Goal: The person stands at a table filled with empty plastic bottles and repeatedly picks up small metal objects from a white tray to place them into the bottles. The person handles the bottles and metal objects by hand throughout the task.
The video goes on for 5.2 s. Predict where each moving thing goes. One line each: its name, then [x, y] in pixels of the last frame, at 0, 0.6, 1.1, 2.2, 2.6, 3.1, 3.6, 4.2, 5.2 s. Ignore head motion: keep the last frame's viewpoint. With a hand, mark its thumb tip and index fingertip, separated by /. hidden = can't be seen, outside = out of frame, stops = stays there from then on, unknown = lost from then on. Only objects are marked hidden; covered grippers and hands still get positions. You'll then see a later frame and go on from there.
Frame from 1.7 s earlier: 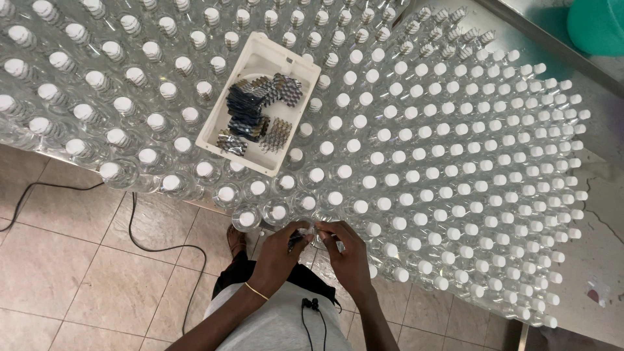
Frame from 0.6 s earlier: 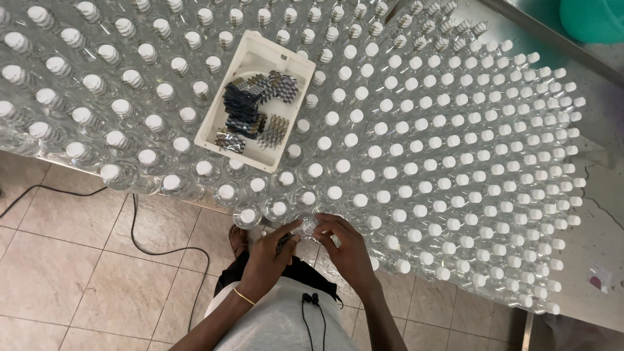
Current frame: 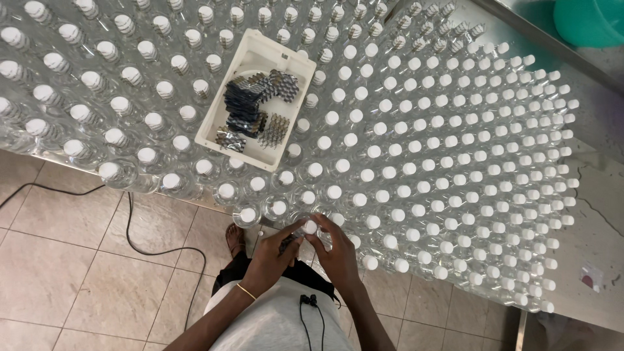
bunch of patterned foil sleeves: [288, 245] [282, 254] [282, 259] [294, 216] [308, 209] [330, 207] [333, 216] [333, 214] [318, 197]
patterned foil sleeve: [310, 228] [328, 224] stops
patterned foil sleeve: hidden hidden [292, 242] [319, 210] [341, 183] [342, 183] [341, 185] [340, 186] [345, 198]
left hand: [300, 241]/[305, 220] [280, 232]/[301, 234] [289, 236]/[299, 246] [315, 213]/[319, 214] [330, 208]/[330, 189] [351, 208]/[335, 179] [351, 219]/[334, 186] [352, 217]/[330, 182] [337, 198]/[343, 195]
right hand: [308, 237]/[316, 216] [315, 246]/[318, 234] [296, 241]/[298, 239] [320, 215]/[326, 201] [344, 181]/[345, 174] [347, 179]/[343, 173] [349, 182]/[342, 173] [346, 188]/[339, 177] [345, 203]/[350, 187]

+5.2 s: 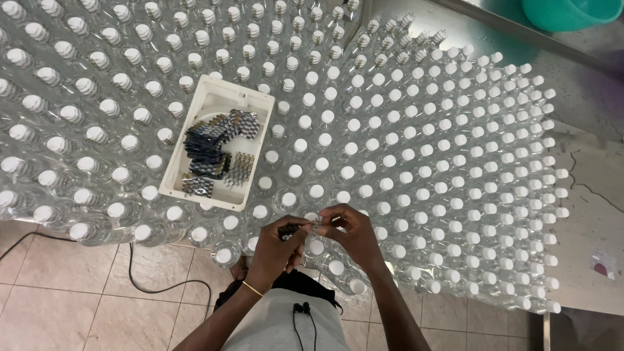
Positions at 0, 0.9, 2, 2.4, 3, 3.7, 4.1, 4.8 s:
bunch of patterned foil sleeves: [288, 231] [294, 238] [307, 240] [293, 224] [302, 214] [291, 224] [273, 252] [271, 261]
patterned foil sleeve: [316, 227] [317, 211] [316, 211] [315, 212] [315, 210] [309, 217] stops
left hand: [306, 229]/[313, 225] [313, 236]/[307, 213] [321, 242]/[307, 216] [309, 221]/[310, 211] [309, 211]/[310, 211] [300, 222]/[302, 218] [279, 234]/[285, 231] [272, 248]/[284, 236]
right hand: [316, 232]/[321, 214] [322, 206]/[318, 199] [325, 210]/[310, 197] [322, 209]/[314, 200] [323, 204]/[309, 197] [318, 225]/[308, 204] [310, 229]/[304, 209] [310, 233]/[307, 204]

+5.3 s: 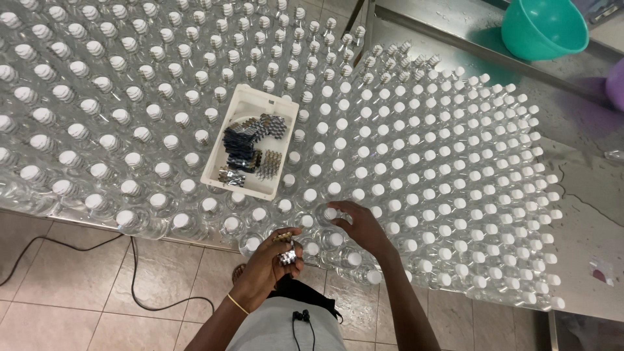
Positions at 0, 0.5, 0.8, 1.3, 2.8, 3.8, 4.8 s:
bunch of patterned foil sleeves: [287, 254] [291, 214] [289, 211] [285, 212] [298, 228] [298, 209] [305, 214]
patterned foil sleeve: hidden hidden hidden hidden [322, 221] [311, 190] [314, 191]
left hand: [290, 243]/[300, 233] [294, 213]/[300, 203] [291, 209]/[297, 198] [286, 209]/[292, 199] [319, 224]/[322, 227] [314, 207]/[304, 191] [304, 200]/[312, 192]
right hand: [332, 221]/[328, 205] [269, 279]/[265, 264] [269, 298]/[253, 293] [262, 313]/[251, 302] [324, 220]/[320, 207] [316, 183]/[311, 175] [315, 200]/[308, 180]

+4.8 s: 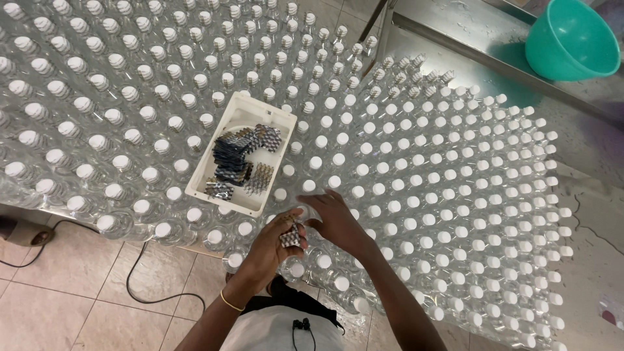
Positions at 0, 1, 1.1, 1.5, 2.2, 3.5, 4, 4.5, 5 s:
bunch of patterned foil sleeves: [291, 236] [293, 244] [290, 242] [283, 231] [282, 216] [297, 199] [296, 220] [288, 227] [298, 216]
patterned foil sleeve: hidden [319, 233] [318, 231] [320, 213] [311, 180] [309, 186] stops
patterned foil sleeve: hidden hidden hidden hidden hidden hidden [301, 210] [313, 220] [339, 183]
left hand: [290, 221]/[301, 212] [314, 240]/[315, 246] [311, 237]/[313, 241] [301, 225]/[304, 221] [299, 213]/[301, 207] [306, 198]/[308, 190] [298, 212]/[306, 211] [303, 222]/[308, 219] [311, 213]/[317, 207]
right hand: [305, 221]/[298, 199] [320, 242]/[316, 228] [321, 237]/[318, 222] [320, 214]/[326, 203] [317, 178]/[311, 170] [311, 192]/[303, 176] [307, 214]/[308, 205] [317, 226]/[316, 205] [343, 186]/[347, 175]

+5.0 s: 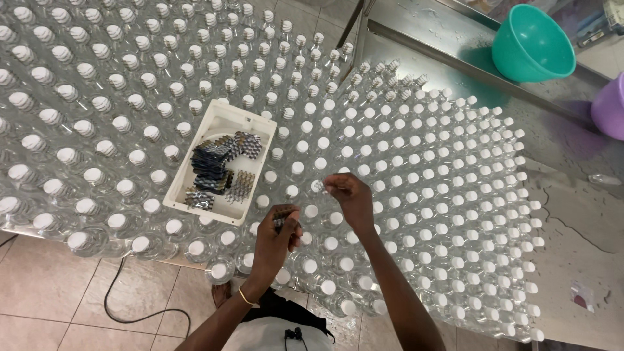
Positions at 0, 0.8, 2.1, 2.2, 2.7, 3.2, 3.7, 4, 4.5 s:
bunch of patterned foil sleeves: [281, 221] [288, 217] [271, 221] [272, 220] [266, 203] [276, 204] [273, 206] [277, 205] [285, 210]
patterned foil sleeve: hidden hidden [296, 215] [298, 215] [300, 162] [297, 166] stops
left hand: [293, 218]/[299, 211] [298, 209]/[303, 210] [286, 212]/[291, 212] [287, 208]/[291, 210] [281, 193]/[285, 196] [291, 197]/[296, 199] [287, 200]/[291, 201] [284, 201]/[293, 199] [288, 202]/[294, 207]
right hand: [324, 189]/[328, 178] [319, 190]/[318, 185] [301, 221]/[299, 199] [300, 216]/[300, 196] [304, 160]/[303, 151] [301, 165]/[297, 157] [299, 174]/[294, 158] [297, 175]/[292, 159] [297, 214]/[299, 195]

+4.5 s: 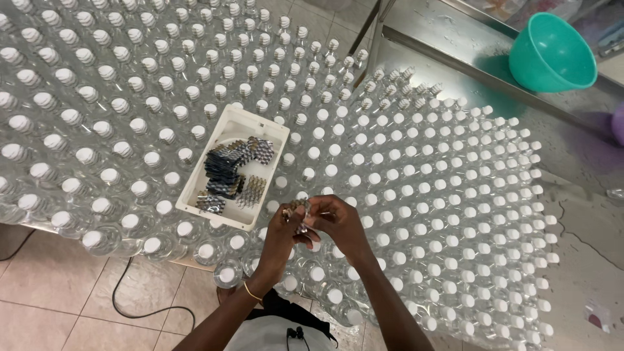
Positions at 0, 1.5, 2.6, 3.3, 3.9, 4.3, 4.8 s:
bunch of patterned foil sleeves: [295, 216] [285, 222] [290, 224] [292, 219] [289, 221] [284, 219] [273, 224]
patterned foil sleeve: [305, 208] [334, 159] [332, 170] stops
patterned foil sleeve: hidden hidden hidden [304, 211] [316, 216] [317, 184] [316, 144]
left hand: [299, 208]/[304, 213] [295, 214]/[297, 218] [297, 215]/[301, 221] [303, 210]/[305, 220] [308, 215]/[308, 220] [301, 210]/[302, 202] [287, 215]/[287, 221]
right hand: [307, 220]/[310, 201] [337, 159]/[336, 154] [334, 176]/[335, 175] [305, 229]/[309, 204] [322, 217]/[320, 204] [321, 183]/[327, 172] [318, 141]/[318, 135]

